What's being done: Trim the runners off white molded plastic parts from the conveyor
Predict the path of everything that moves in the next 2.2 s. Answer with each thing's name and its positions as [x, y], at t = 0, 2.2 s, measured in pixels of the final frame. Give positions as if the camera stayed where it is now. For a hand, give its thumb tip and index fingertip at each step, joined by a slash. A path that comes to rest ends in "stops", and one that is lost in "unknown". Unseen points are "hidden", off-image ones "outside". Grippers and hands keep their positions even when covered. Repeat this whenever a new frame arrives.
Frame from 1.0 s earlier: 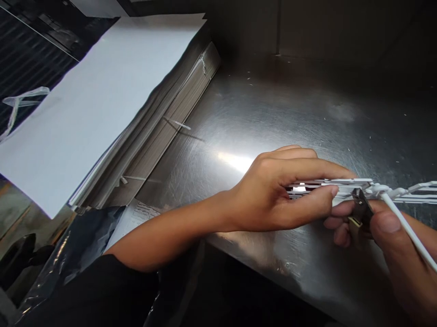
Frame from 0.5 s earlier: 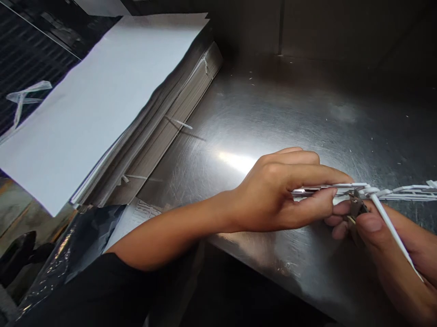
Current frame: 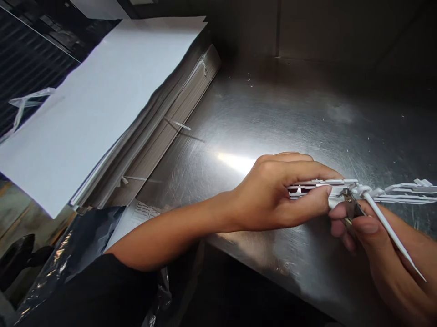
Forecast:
side cutters with pale yellow handles: [352, 209] [364, 213]
white molded plastic frame part with runner: [362, 192] [376, 195]
left hand: [337, 191]/[353, 201] [344, 199]/[364, 203]

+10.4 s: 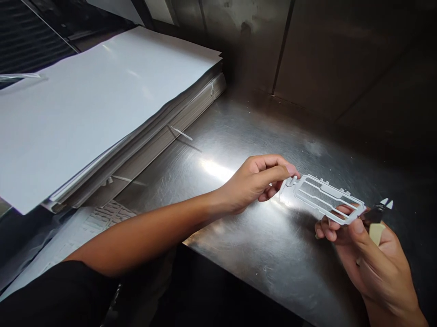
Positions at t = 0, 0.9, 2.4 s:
side cutters with pale yellow handles: [375, 218] [327, 237] [334, 219]
white molded plastic frame part with runner: [326, 198] [310, 200] [323, 197]
left hand: [300, 170]/[296, 179] [323, 212]/[314, 209] [313, 179]/[306, 185]
right hand: [352, 216]/[336, 214] [307, 227]/[304, 214] [340, 215]/[317, 220]

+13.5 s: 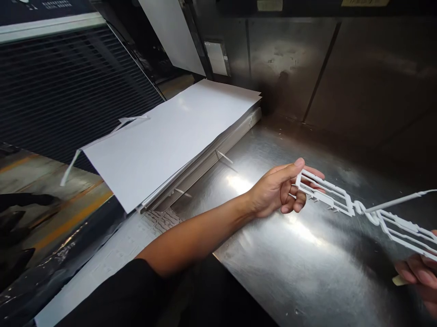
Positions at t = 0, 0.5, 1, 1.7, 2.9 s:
white molded plastic double frame with runner: [366, 213] [365, 212] [354, 205] [349, 207] [346, 213]
left hand: [312, 163]/[323, 179] [311, 161]/[328, 177] [305, 147]/[313, 177] [300, 152]/[303, 171] [315, 158]/[307, 178]

